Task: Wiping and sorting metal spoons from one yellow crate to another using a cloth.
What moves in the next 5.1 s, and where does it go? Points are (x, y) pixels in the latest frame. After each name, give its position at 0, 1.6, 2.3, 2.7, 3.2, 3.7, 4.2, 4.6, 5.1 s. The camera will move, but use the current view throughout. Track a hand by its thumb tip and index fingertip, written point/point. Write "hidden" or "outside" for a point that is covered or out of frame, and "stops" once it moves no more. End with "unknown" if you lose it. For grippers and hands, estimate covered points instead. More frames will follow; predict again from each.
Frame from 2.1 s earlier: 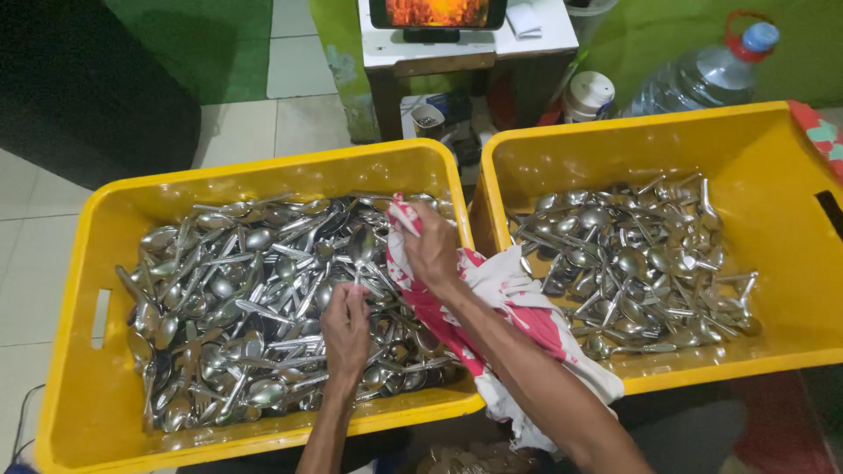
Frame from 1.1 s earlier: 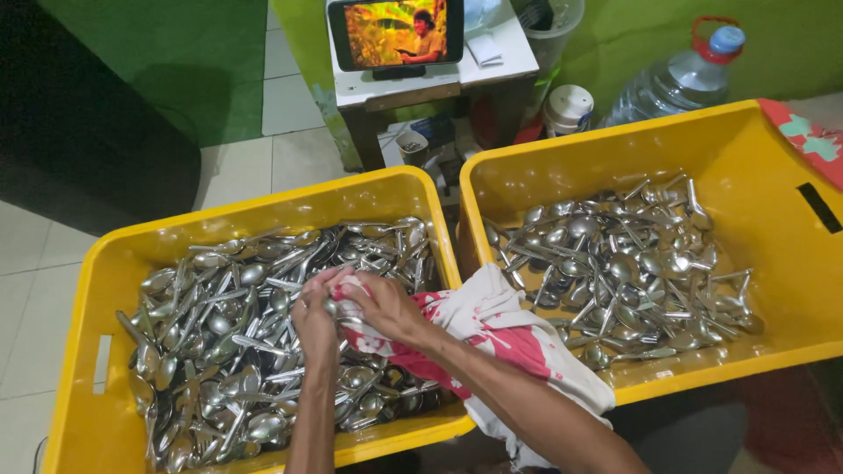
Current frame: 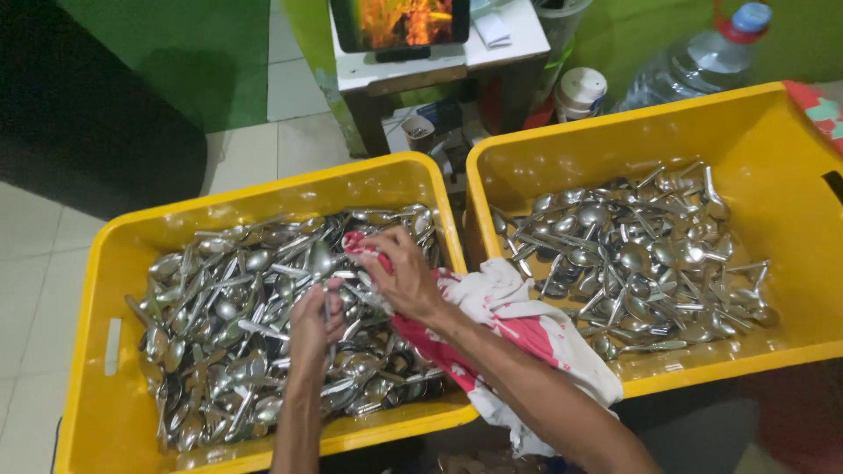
metal spoon: hidden hidden hidden hidden (309, 266) (361, 270) (355, 269) (364, 287) (373, 272)
left hand: (312, 288)/(332, 282) outside (298, 306)/(280, 313) (291, 305)/(283, 310) (320, 287)/(324, 293) (355, 298)/(368, 302) (352, 297)/(363, 305) (362, 297)/(375, 308) (363, 302)/(373, 308)
right hand: (360, 263)/(360, 247) (393, 247)/(391, 230) (403, 211)/(407, 212) (402, 212)/(406, 211) (394, 234)/(394, 220) (393, 244)/(391, 233) (393, 240)/(391, 229) (383, 263)/(379, 258) (399, 236)/(398, 227)

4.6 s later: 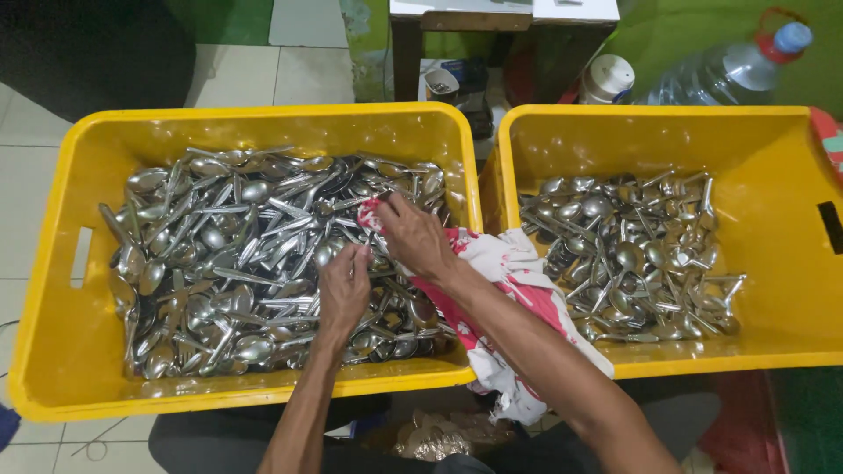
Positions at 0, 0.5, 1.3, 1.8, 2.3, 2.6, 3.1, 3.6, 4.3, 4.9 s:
pink and white floral cloth: (507, 296) (504, 289) (515, 303) (479, 309) (473, 308) (476, 304) (513, 306) (513, 304) (472, 306) (497, 305)
metal spoon: (366, 242) (379, 227) (368, 245) (389, 237) (407, 204) (398, 201) (371, 197) (373, 231) (322, 259) (323, 239)
left hand: (364, 252)/(375, 265) (364, 257)/(373, 265) (364, 253)/(369, 267) (364, 249)/(360, 258) (414, 248)/(412, 278) (396, 245)/(388, 246) (337, 229)/(357, 235) (356, 261)/(374, 277) (323, 247)/(327, 262) (315, 213)/(315, 236)
right hand: (387, 221)/(385, 215) (409, 196)/(411, 186) (391, 218)/(379, 207) (410, 207)/(409, 202) (411, 175)/(413, 174) (404, 184)/(407, 183) (376, 264)/(370, 258) (370, 239)/(355, 229) (378, 231)/(367, 240) (355, 250)/(350, 262)

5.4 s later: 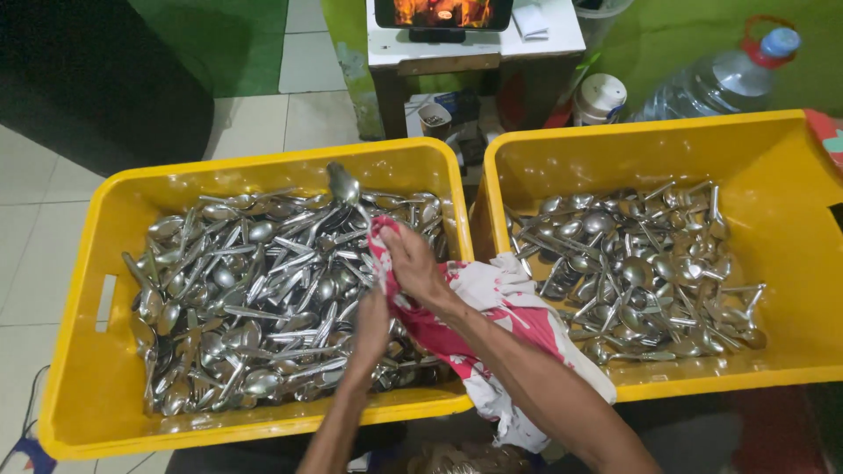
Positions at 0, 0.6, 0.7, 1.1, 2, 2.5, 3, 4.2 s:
metal spoon: (353, 198) (332, 240) (323, 239) (358, 243) (374, 276) (353, 276) (315, 282) hidden
left hand: (380, 281)/(404, 291) (344, 246)/(366, 235) (329, 240)/(345, 231) (346, 270)/(363, 262) (380, 300)/(373, 276) (332, 255)/(356, 243) (281, 270)/(305, 265) (379, 247)/(374, 257)
right hand: (380, 236)/(377, 255) (368, 269)/(374, 286) (368, 275)/(378, 294) (393, 234)/(395, 215) (385, 234)/(383, 227) (371, 270)/(366, 279) (346, 320)/(355, 326) (371, 334)/(382, 337)

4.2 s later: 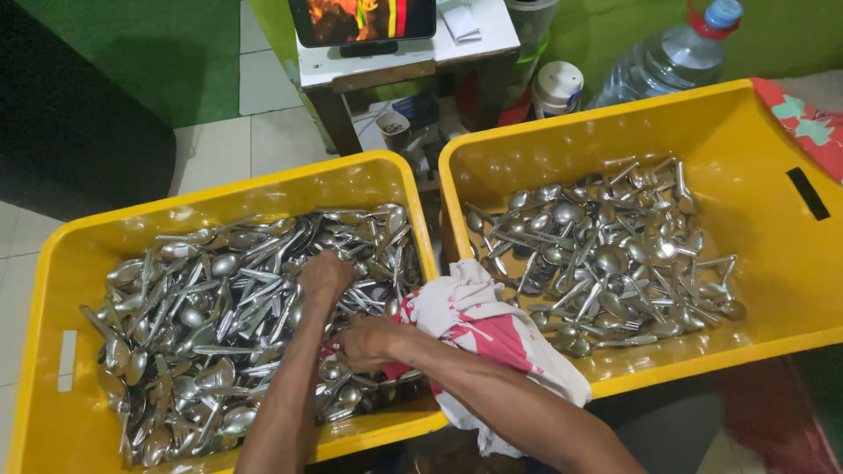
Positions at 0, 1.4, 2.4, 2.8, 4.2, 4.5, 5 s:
pink and white floral cloth: (481, 336) (481, 329) (476, 326) (464, 332) (477, 332) (479, 324) (467, 326)
metal spoon: hidden (315, 306) (326, 308) (339, 317) (329, 326) (318, 328) (322, 330)
left hand: (343, 268)/(340, 279) (316, 343)/(333, 347) (324, 342)/(339, 355) (327, 346)/(338, 358) (314, 330)/(337, 313) (333, 332)/(320, 318) (337, 336)/(311, 307)
right hand: (344, 360)/(357, 361) (335, 277)/(333, 275) (360, 249)/(360, 246) (344, 304)/(334, 299) (328, 272)/(319, 266) (335, 308)/(323, 294) (349, 280)/(348, 278)

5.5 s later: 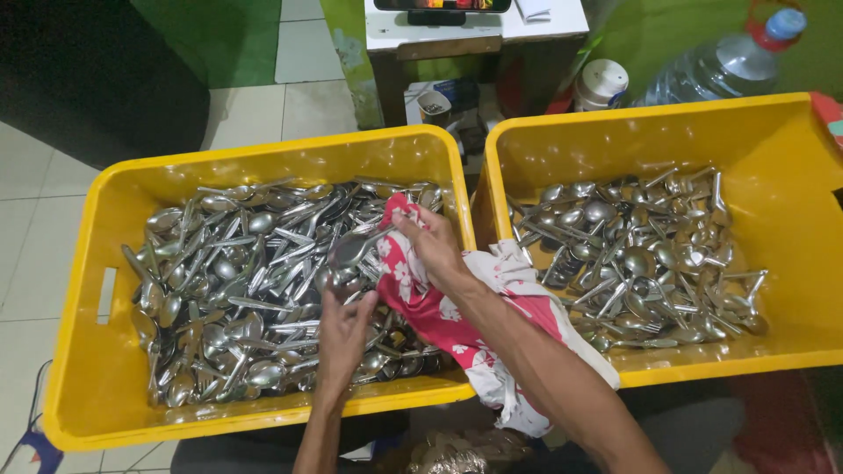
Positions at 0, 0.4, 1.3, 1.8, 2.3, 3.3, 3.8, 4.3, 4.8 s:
pink and white floral cloth: (487, 316) (483, 316) (499, 319) (498, 316) (497, 319) (499, 318) (506, 314) (508, 316) (521, 330)
metal spoon: (362, 244) (366, 230) (345, 277) (332, 293) (354, 292) (353, 294) (364, 292) (332, 292) (547, 172)
left hand: (379, 297)/(340, 266) (385, 294)/(392, 283) (339, 272)/(339, 272) (314, 271)/(315, 277) (341, 292)/(355, 299) (342, 278)/(352, 261) (365, 298)/(359, 267) (316, 277)/(329, 267) (496, 205)/(483, 169)
right hand: (395, 223)/(392, 212) (399, 219)/(396, 206) (355, 284)/(356, 265) (369, 296)/(376, 310) (386, 231)/(373, 217) (354, 253)/(355, 242) (367, 244)/(367, 234) (349, 320)/(351, 329) (377, 334)/(382, 338)

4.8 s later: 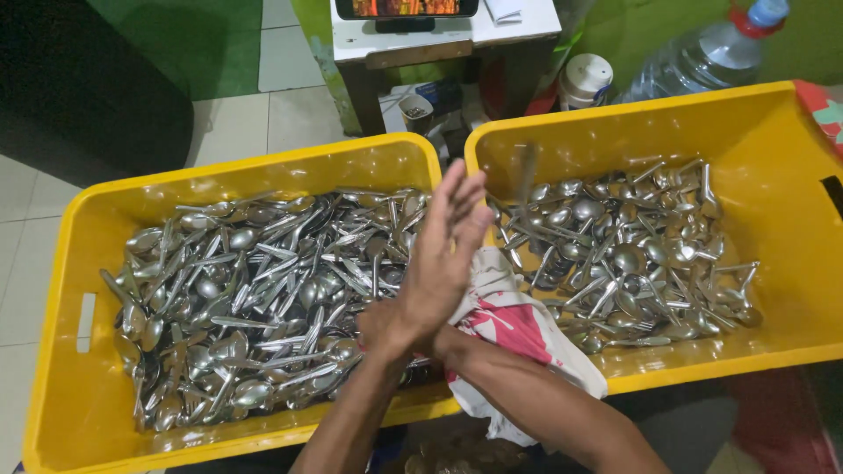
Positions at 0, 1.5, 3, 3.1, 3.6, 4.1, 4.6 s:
pink and white floral cloth: (516, 332) (491, 329) (496, 325) (497, 324) (498, 322) (499, 322) (492, 325)
metal spoon: hidden (345, 261) (366, 281) (367, 296) (341, 289) (347, 294) (330, 291)
left hand: (474, 215)/(462, 176) (336, 284)/(347, 290) (342, 272)/(360, 264) (342, 268)/(357, 260) (320, 263)/(340, 243) (324, 264)/(344, 242) (293, 265)/(318, 249)
right hand: (371, 344)/(377, 347) (383, 248)/(373, 233) (359, 263)/(379, 261) (361, 260)/(372, 262) (347, 286)/(342, 282) (346, 273)/(351, 274) (379, 318)/(371, 318)

